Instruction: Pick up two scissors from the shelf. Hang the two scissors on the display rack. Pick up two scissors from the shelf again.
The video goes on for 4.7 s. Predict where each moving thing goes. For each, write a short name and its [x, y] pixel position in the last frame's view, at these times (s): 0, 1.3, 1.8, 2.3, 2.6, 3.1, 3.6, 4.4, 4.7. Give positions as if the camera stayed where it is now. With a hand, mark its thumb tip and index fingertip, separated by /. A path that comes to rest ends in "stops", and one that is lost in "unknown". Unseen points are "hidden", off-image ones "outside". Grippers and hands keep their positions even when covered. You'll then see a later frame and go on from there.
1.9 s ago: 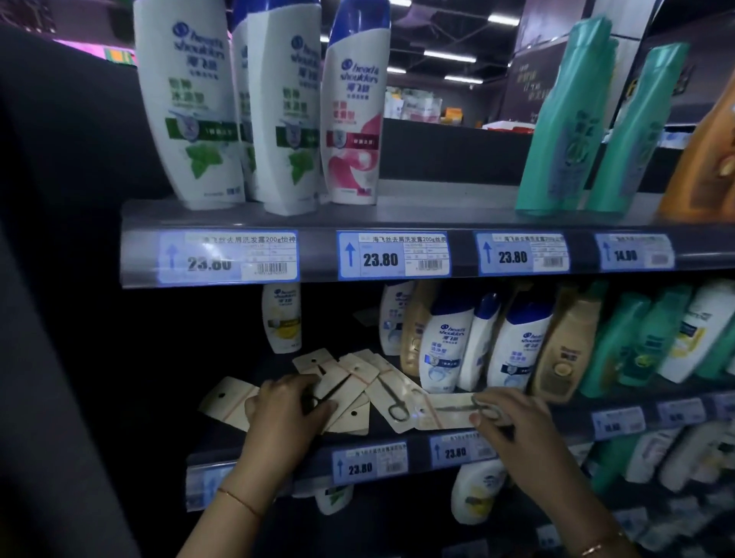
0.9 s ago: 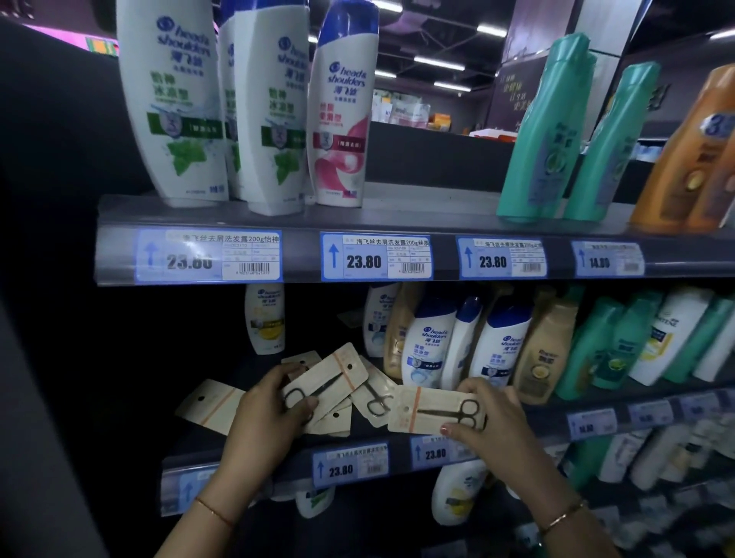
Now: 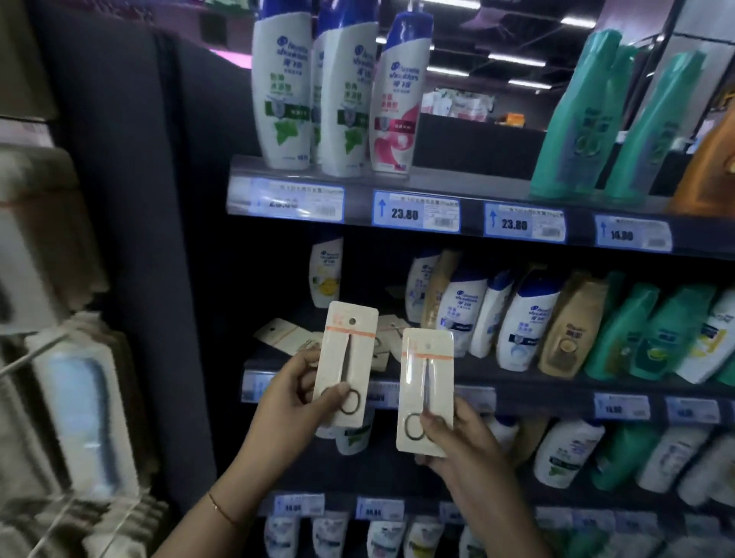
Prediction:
carded small scissors: [346, 362] outside outside outside outside outside outside outside hidden
carded small scissors: [426, 391] outside outside outside outside outside outside outside hidden
left hand: [348, 385]/[340, 364] outside outside outside outside outside outside outside [250, 453]/[247, 442]
right hand: [419, 411]/[417, 387] outside outside outside outside outside outside [51, 474]/[90, 443] [312, 464]/[333, 444]

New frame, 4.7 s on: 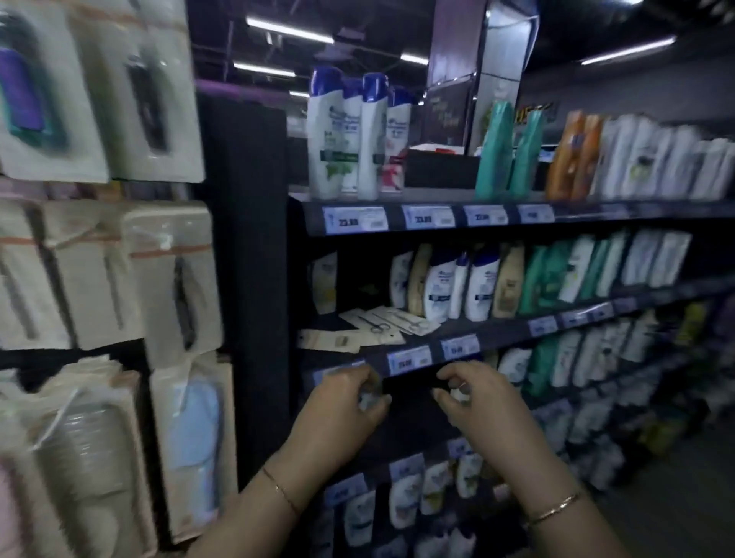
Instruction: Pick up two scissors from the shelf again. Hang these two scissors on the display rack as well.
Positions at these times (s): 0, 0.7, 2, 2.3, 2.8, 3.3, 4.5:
carded small scissors: [357, 321] [388, 312] [393, 309] [395, 302] [374, 298] [400, 301] outside
carded small scissors: [379, 327] [412, 316] [415, 305] [417, 303] [416, 306] [437, 292] [79, 418]
left hand: [389, 396]/[379, 393] [392, 323]/[387, 324] [393, 322]/[385, 306] [391, 319]/[390, 302] [371, 316]/[369, 304] [396, 323]/[394, 310] outside
right hand: [432, 387]/[435, 373] [416, 321]/[425, 319] [413, 325]/[423, 321] [417, 320]/[427, 324] [419, 319]/[419, 323] [434, 312]/[431, 313] [150, 466]/[141, 433]

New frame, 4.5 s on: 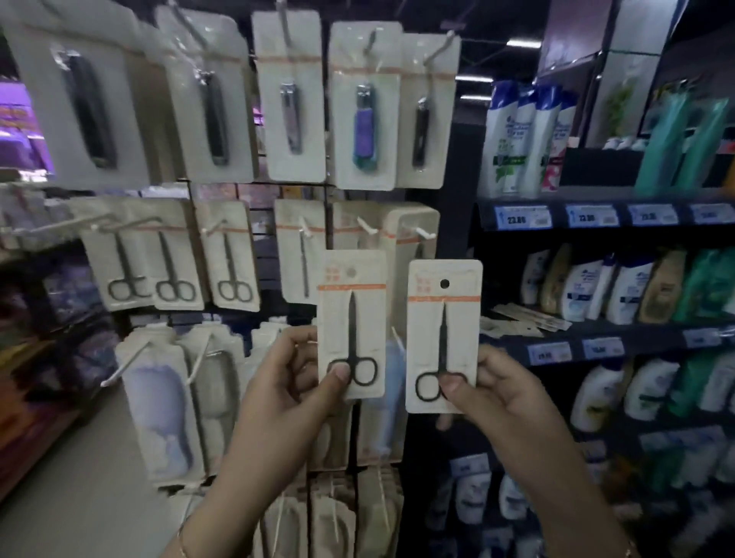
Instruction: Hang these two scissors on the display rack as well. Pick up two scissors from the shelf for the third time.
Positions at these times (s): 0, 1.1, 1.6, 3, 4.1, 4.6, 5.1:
carded small scissors: [351, 324] [135, 285] [166, 263] [162, 256] stops
carded small scissors: [443, 336] [214, 284] [226, 265] [223, 259] stops
carded small scissors: [534, 292] [534, 292] [534, 292] [534, 292] [534, 292] [551, 308] [549, 309]
left hand: [343, 369]/[339, 343] [108, 331]/[103, 293] [144, 300]/[139, 277] [292, 352]/[292, 326] [536, 323]/[522, 318] [521, 319]/[498, 317] [515, 321]/[499, 314]
right hand: [448, 380]/[433, 360] [224, 323]/[217, 313] [230, 300]/[235, 297] [362, 349]/[361, 330] [576, 320]/[572, 314] [557, 321]/[561, 318] [552, 322]/[561, 320]

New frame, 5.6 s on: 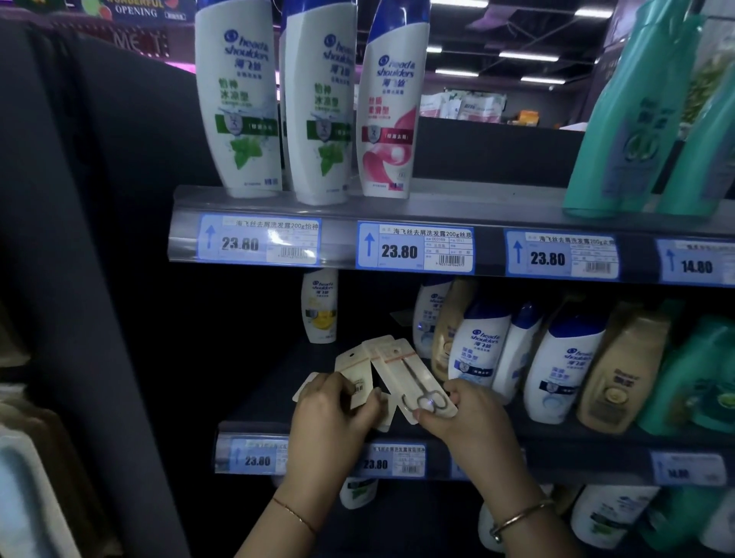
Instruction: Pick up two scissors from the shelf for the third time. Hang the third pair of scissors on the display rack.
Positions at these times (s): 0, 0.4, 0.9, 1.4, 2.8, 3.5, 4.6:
carded small scissors: [354, 374] [349, 365] [341, 362] [332, 351] outside outside outside
carded small scissors: [413, 380] [414, 380] [412, 388] [411, 374] outside outside outside
left hand: [379, 389]/[354, 401] [361, 379]/[358, 392] [332, 385]/[334, 388] [329, 381]/[320, 392] outside outside outside
right hand: [413, 409]/[439, 410] [411, 409]/[434, 418] [405, 410]/[430, 404] [413, 407]/[424, 400] outside outside outside

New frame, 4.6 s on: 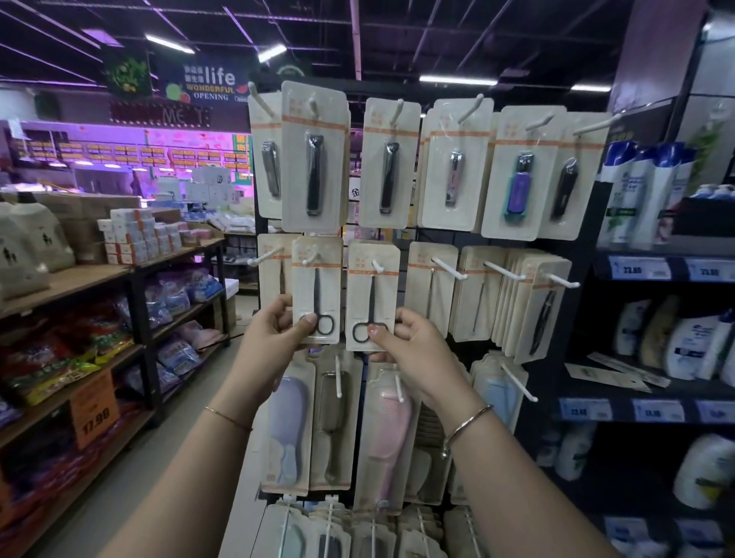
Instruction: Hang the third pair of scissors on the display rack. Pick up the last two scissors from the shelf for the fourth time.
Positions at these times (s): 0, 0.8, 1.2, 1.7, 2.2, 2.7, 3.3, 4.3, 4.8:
carded small scissors: [629, 369] [629, 369] [629, 369] [629, 369] [629, 369] [629, 369] [637, 367] [641, 357] [656, 350]
left hand: [313, 317]/[305, 303] [306, 328]/[296, 314] [304, 342]/[297, 328] [477, 409]/[474, 393] [656, 432]/[639, 433] [660, 384]/[652, 381] [618, 379]/[589, 358] [617, 379]/[603, 359] [623, 382]/[585, 335]
right hand: [370, 327]/[371, 323] [377, 329]/[387, 324] [411, 349]/[415, 339] [553, 426]/[554, 414] [719, 443]/[716, 430] [694, 379]/[689, 375] [651, 376]/[671, 384] [648, 383]/[659, 368] [668, 367]/[675, 360]

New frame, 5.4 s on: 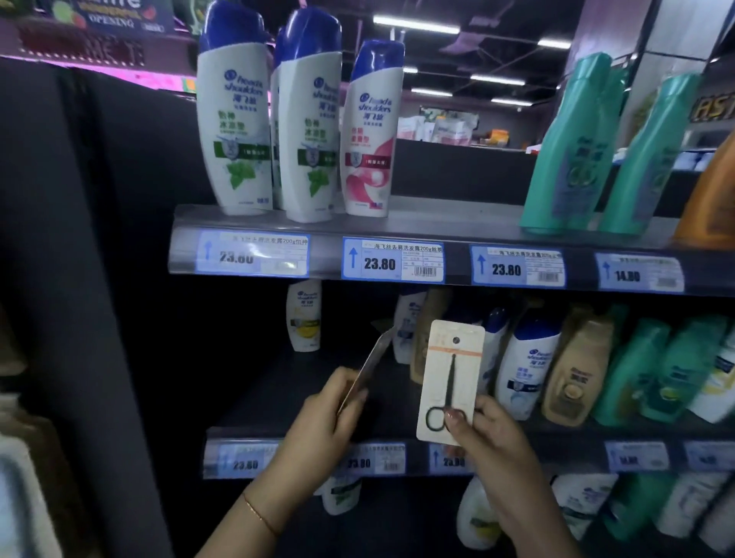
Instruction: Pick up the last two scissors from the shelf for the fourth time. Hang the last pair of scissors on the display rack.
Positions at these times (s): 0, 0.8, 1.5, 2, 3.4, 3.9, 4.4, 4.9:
carded small scissors: [365, 372] outside hidden outside outside outside outside outside
carded small scissors: [450, 382] [133, 493] outside outside outside outside outside outside
left hand: [367, 393]/[373, 395] outside unknown
right hand: [446, 416]/[442, 401] outside/[23, 556] outside outside outside outside outside outside

